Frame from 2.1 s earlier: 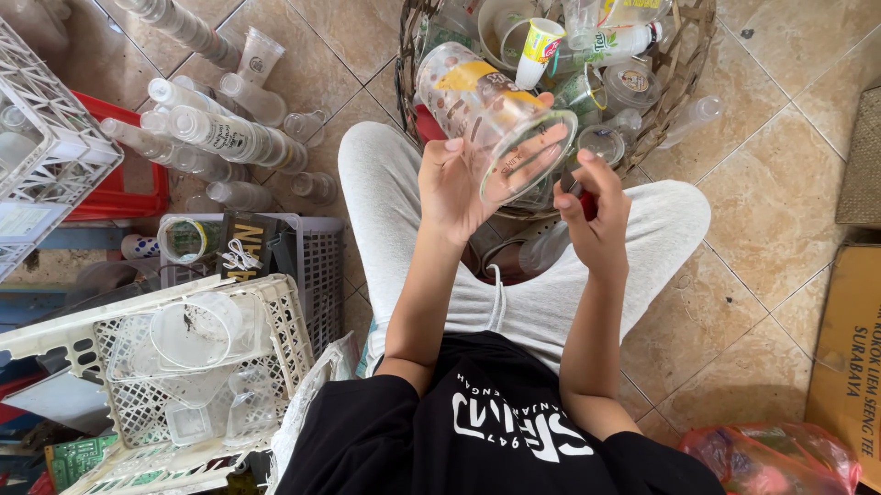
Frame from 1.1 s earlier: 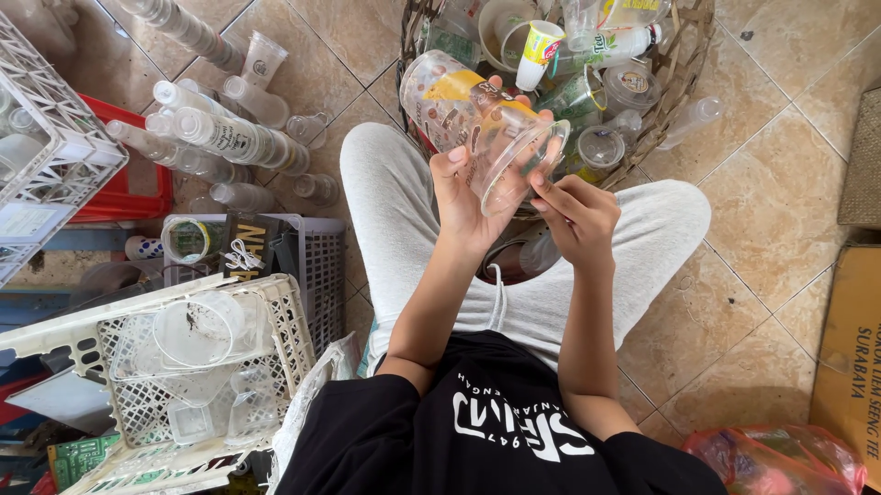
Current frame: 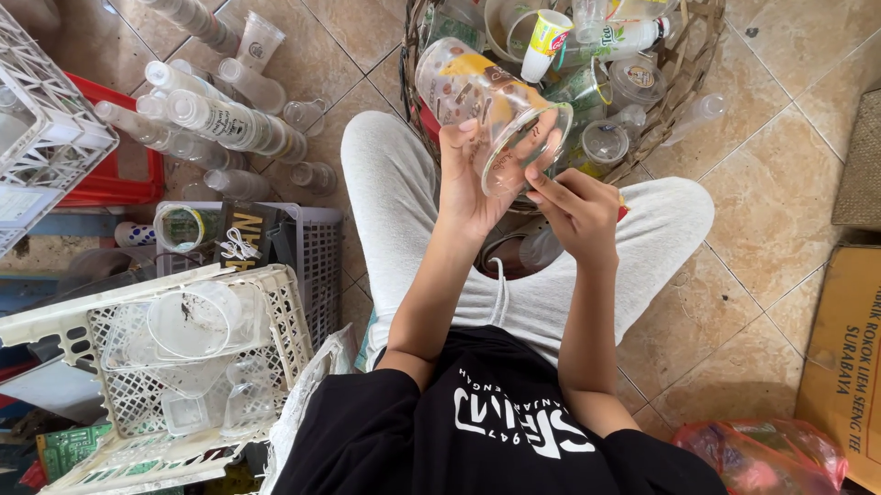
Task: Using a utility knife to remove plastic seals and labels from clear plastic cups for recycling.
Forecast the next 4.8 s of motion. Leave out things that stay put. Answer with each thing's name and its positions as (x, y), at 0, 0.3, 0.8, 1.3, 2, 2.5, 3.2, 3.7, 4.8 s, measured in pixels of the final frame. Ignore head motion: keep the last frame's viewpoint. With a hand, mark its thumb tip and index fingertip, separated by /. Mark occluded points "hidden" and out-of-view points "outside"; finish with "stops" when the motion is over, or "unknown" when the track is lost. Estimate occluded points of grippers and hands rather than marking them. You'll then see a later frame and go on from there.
clear plastic cup with yellow and brown print: (493, 110) (492, 114) (492, 113) (501, 116) (505, 115) (530, 126) (497, 114) (499, 130) (504, 127)
red utility knife: (578, 194) (581, 191) (580, 191) (592, 194) (593, 198) (609, 193) (595, 204) (576, 217) (586, 211)
left hand: (465, 122)/(522, 99) (471, 123)/(520, 101) (470, 121)/(522, 96) (480, 122)/(528, 97) (489, 124)/(529, 92) (535, 159)/(538, 105) (463, 118)/(525, 88) (452, 115)/(521, 98) (467, 125)/(530, 107)
right hand: (527, 191)/(530, 168) (529, 187)/(536, 164) (533, 179)/(540, 156) (549, 171)/(558, 147) (572, 172)/(616, 124) (571, 161)/(672, 120) (597, 178)/(656, 134) (545, 201)/(551, 192) (547, 199)/(550, 188)

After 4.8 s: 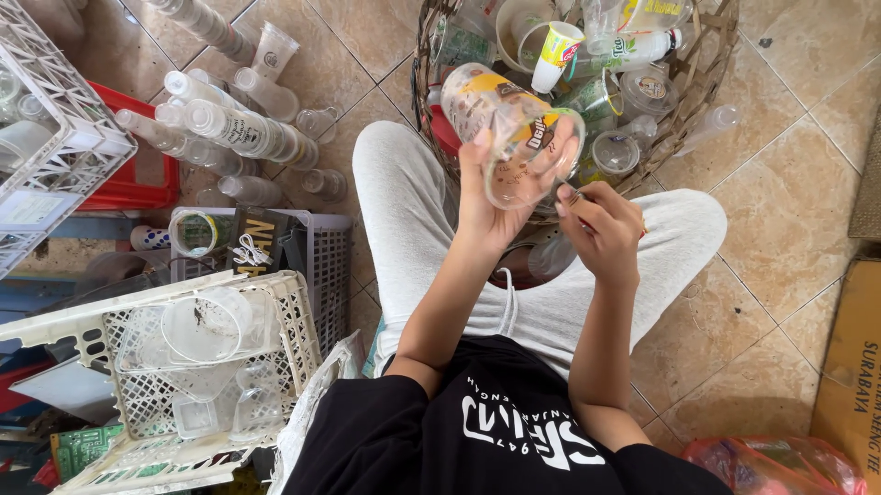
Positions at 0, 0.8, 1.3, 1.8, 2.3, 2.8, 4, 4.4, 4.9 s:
clear plastic cup with yellow and brown print: (513, 133) (535, 138) (524, 136) (517, 129) (512, 133) (470, 120) (489, 116) stops
red utility knife: (595, 217) (609, 212) (598, 216) (608, 209) (604, 214) (585, 180) stops
left hand: (477, 131)/(540, 113) (500, 130)/(558, 124) (491, 127)/(554, 117) (507, 145)/(555, 119) (515, 150)/(549, 118) (431, 122)/(490, 87) (472, 119)/(519, 90) stops
right hand: (555, 204)/(559, 195) (583, 185)/(592, 181) (566, 196)/(577, 187) (566, 183)/(631, 142) (568, 181)/(636, 151) (540, 176)/(570, 140) (566, 170)/(582, 137) (559, 177)/(582, 140) (564, 179)/(583, 146)

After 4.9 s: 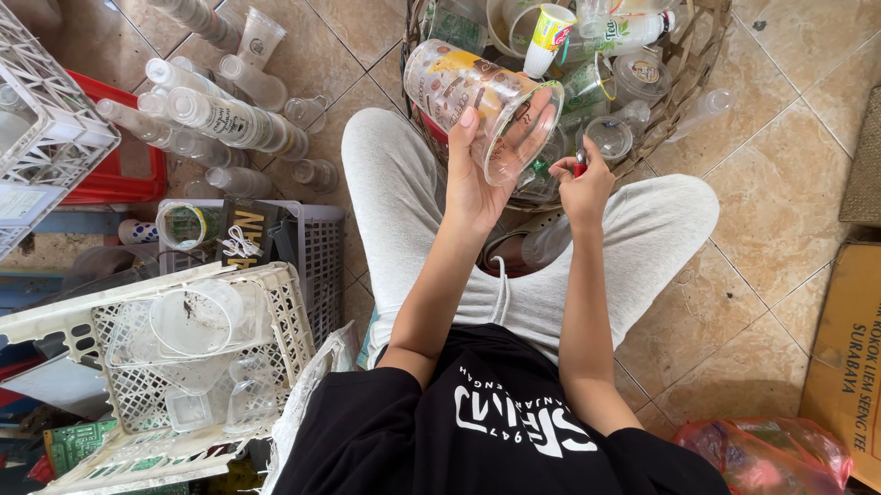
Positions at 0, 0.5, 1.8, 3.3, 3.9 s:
clear plastic cup with yellow and brown print: (483, 106) (483, 107) (481, 113) (495, 123) (497, 121)
red utility knife: (580, 164) (576, 167) (569, 194) (586, 194) (590, 200)
left hand: (468, 110)/(514, 82) (465, 110)/(515, 82) (480, 125)/(513, 85) (488, 140)/(522, 88) (486, 137)/(533, 94)
right hand: (558, 169)/(576, 134) (556, 163)/(575, 128) (562, 187)/(573, 148) stops

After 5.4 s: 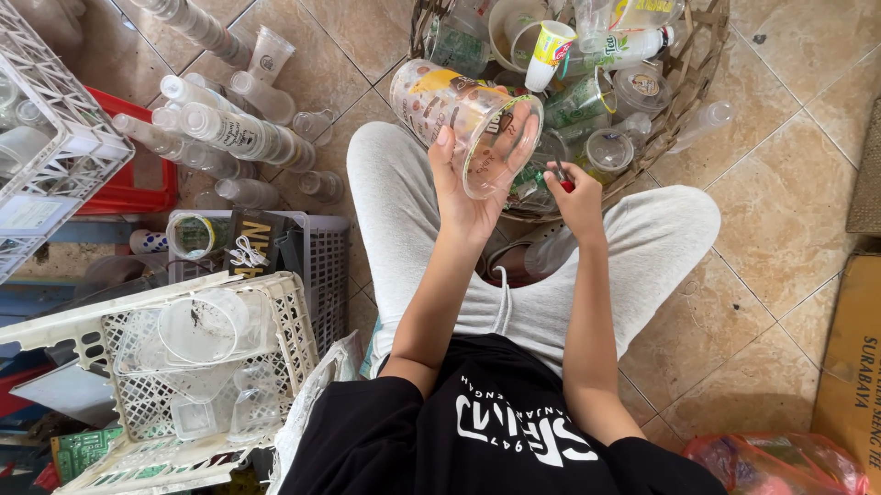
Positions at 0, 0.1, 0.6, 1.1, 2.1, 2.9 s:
clear plastic cup with yellow and brown print: (468, 121) (468, 121) (471, 119) (476, 121) (488, 126) (488, 126)
red utility knife: (566, 182) (567, 180) (571, 178) (587, 206) (573, 231) (570, 205)
left hand: (442, 128)/(493, 96) (441, 128)/(492, 96) (445, 122)/(495, 93) (452, 121)/(500, 93) (466, 132)/(519, 101) (468, 123)/(510, 102)
right hand: (543, 173)/(550, 162) (548, 173)/(549, 170) (552, 167)/(558, 170) (584, 157)/(585, 138) (563, 192)/(559, 154) (554, 177)/(554, 148)

